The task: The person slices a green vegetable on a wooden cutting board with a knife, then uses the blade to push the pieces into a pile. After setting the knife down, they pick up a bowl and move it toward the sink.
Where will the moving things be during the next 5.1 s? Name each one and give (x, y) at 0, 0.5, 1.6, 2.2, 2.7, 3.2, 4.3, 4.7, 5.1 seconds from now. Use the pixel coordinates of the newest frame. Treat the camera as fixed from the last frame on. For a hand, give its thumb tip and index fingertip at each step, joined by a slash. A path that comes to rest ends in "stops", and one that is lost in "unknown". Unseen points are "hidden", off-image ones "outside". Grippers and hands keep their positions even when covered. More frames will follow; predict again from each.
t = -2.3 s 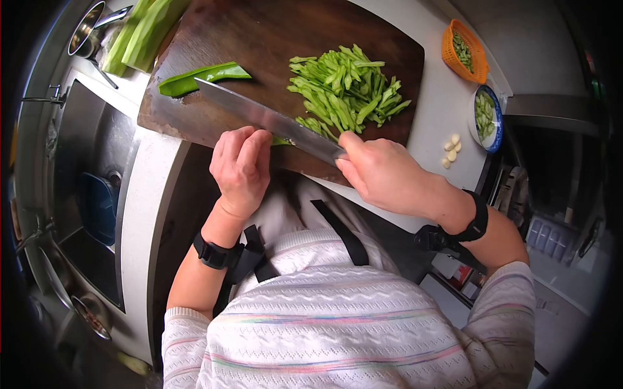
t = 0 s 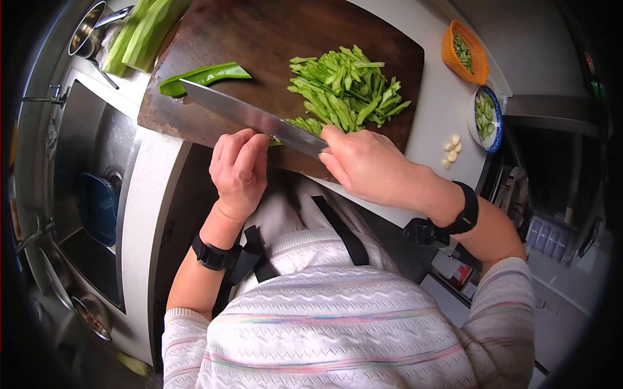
steel cleaver knife: (259, 120) (266, 122) (267, 124) (268, 124) (269, 124) (270, 123) (323, 116) (323, 136) (323, 131)
right hand: (328, 158)/(338, 151) (331, 161)/(344, 153) (333, 161)/(344, 155) (332, 164)/(344, 155) (335, 163)/(348, 155) (331, 161)/(345, 153) (378, 170)/(390, 168) (374, 182)/(383, 174) (377, 170)/(373, 165)

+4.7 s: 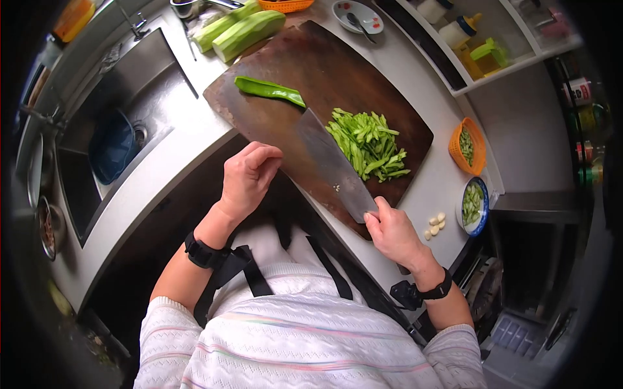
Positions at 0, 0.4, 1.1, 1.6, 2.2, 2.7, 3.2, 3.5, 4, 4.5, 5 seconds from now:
steel cleaver knife: (339, 169) (339, 168) (356, 152) (333, 171) (362, 159) (359, 166) (357, 171) (355, 169) (344, 177) stops
long green pepper half: (271, 89) (271, 89) (271, 89) (271, 89) (271, 89) (279, 93) (317, 158) (320, 159) (309, 163) stops
left hand: (275, 162)/(278, 156) (199, 237)/(199, 232) (88, 364)/(85, 361) (86, 271)/(83, 264) (227, 147)/(238, 136) (264, 100)/(280, 87) (307, 155)/(315, 147) (318, 162)/(326, 157) (320, 168)/(329, 164) stops
right hand: (366, 216)/(374, 213) (370, 212)/(368, 207) (375, 194)/(372, 185) (357, 218)/(368, 216) (392, 197)/(395, 191) (384, 211)/(387, 206) (381, 229)/(381, 210) (385, 225)/(382, 210) (388, 235)/(384, 218) (381, 234)/(377, 221) (387, 232)/(383, 217)

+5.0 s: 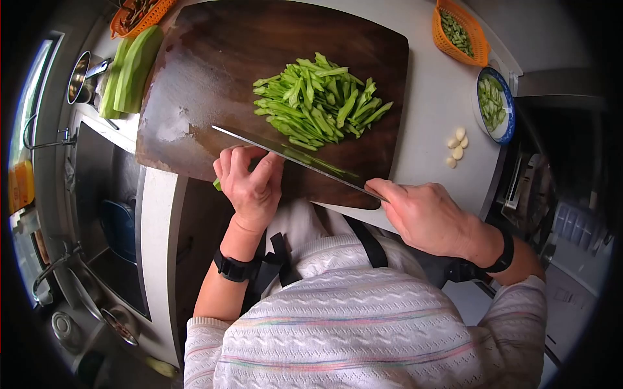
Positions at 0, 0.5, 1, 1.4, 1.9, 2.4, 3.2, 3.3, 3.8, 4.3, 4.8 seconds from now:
steel cleaver knife: (298, 160) (296, 151) (294, 147) (273, 144) (265, 148) (283, 151) (285, 146) (287, 150) (289, 149) (281, 147) (268, 147)
right hand: (386, 205)/(374, 187) (383, 197)/(374, 182) (380, 192)/(371, 179) (357, 183)/(357, 176) (354, 187)/(352, 177) (366, 192)/(362, 180) (364, 187)/(363, 179) (372, 194)/(371, 186) (369, 191)/(369, 185) (360, 187)/(361, 182) (348, 187)/(349, 178)

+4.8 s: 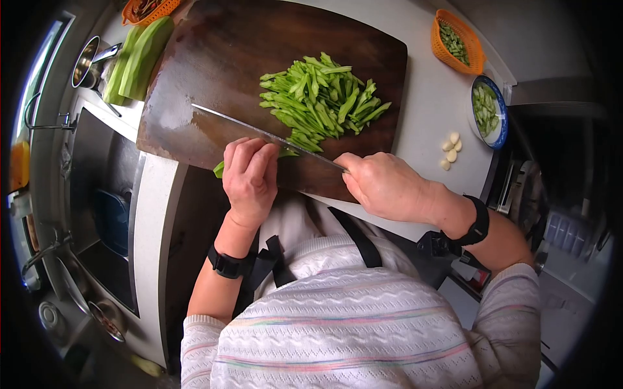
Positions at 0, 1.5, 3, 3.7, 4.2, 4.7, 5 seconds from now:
steel cleaver knife: (273, 137) (281, 146) (270, 138) (275, 141) (258, 141) (273, 146) (273, 149)
left hand: (272, 152)/(274, 147) (270, 154)/(271, 149) (267, 157)/(267, 152) (265, 157)/(266, 152) (262, 158)/(263, 153) stops
right hand: (348, 178)/(348, 170) (360, 190)/(360, 183) (343, 179)/(348, 179) (350, 181)/(350, 175) (338, 179)/(339, 177) (354, 188)/(356, 184) (355, 191)/(356, 183)

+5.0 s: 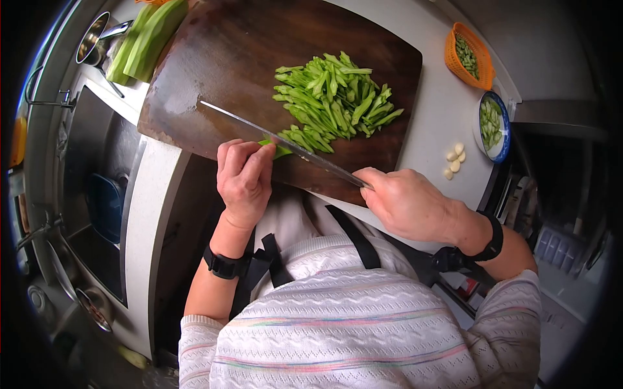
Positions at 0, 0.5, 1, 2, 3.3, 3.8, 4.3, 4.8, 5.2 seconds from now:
steel cleaver knife: (286, 144) (281, 137) (263, 135) (279, 141) (302, 135) (297, 136) (300, 138) (295, 131) (281, 131)
long green pepper half: (270, 149) (270, 149) (268, 149) (270, 149) (294, 148) stops
left hand: (269, 151)/(271, 146) (270, 151)/(271, 146) (269, 151)/(270, 146) (269, 152)/(269, 148) (285, 151)/(287, 144) stops
right hand: (366, 193)/(367, 186) (358, 184)/(361, 182) (343, 181)/(347, 177) (357, 187)/(362, 186) (378, 182)/(380, 172) (369, 181)/(374, 176) (373, 183)/(383, 180) (358, 175)/(365, 168) (354, 175)/(362, 172)

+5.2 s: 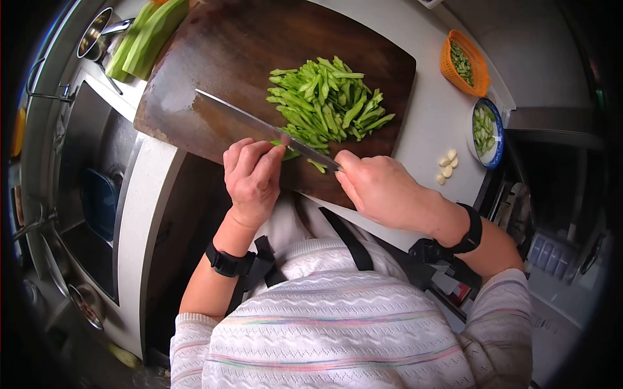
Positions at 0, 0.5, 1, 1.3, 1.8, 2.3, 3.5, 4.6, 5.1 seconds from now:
steel cleaver knife: (273, 132) (287, 138) (285, 132) (266, 130) (283, 138) (280, 136) (270, 130) (279, 139) (282, 140)
right hand: (343, 177)/(351, 174) (354, 184)/(364, 182) (352, 179)/(362, 178) (337, 178)/(346, 174) (350, 186)/(361, 184) (347, 183)/(357, 181) (330, 175)/(341, 172) (345, 186)/(355, 185) (347, 189)/(358, 187)

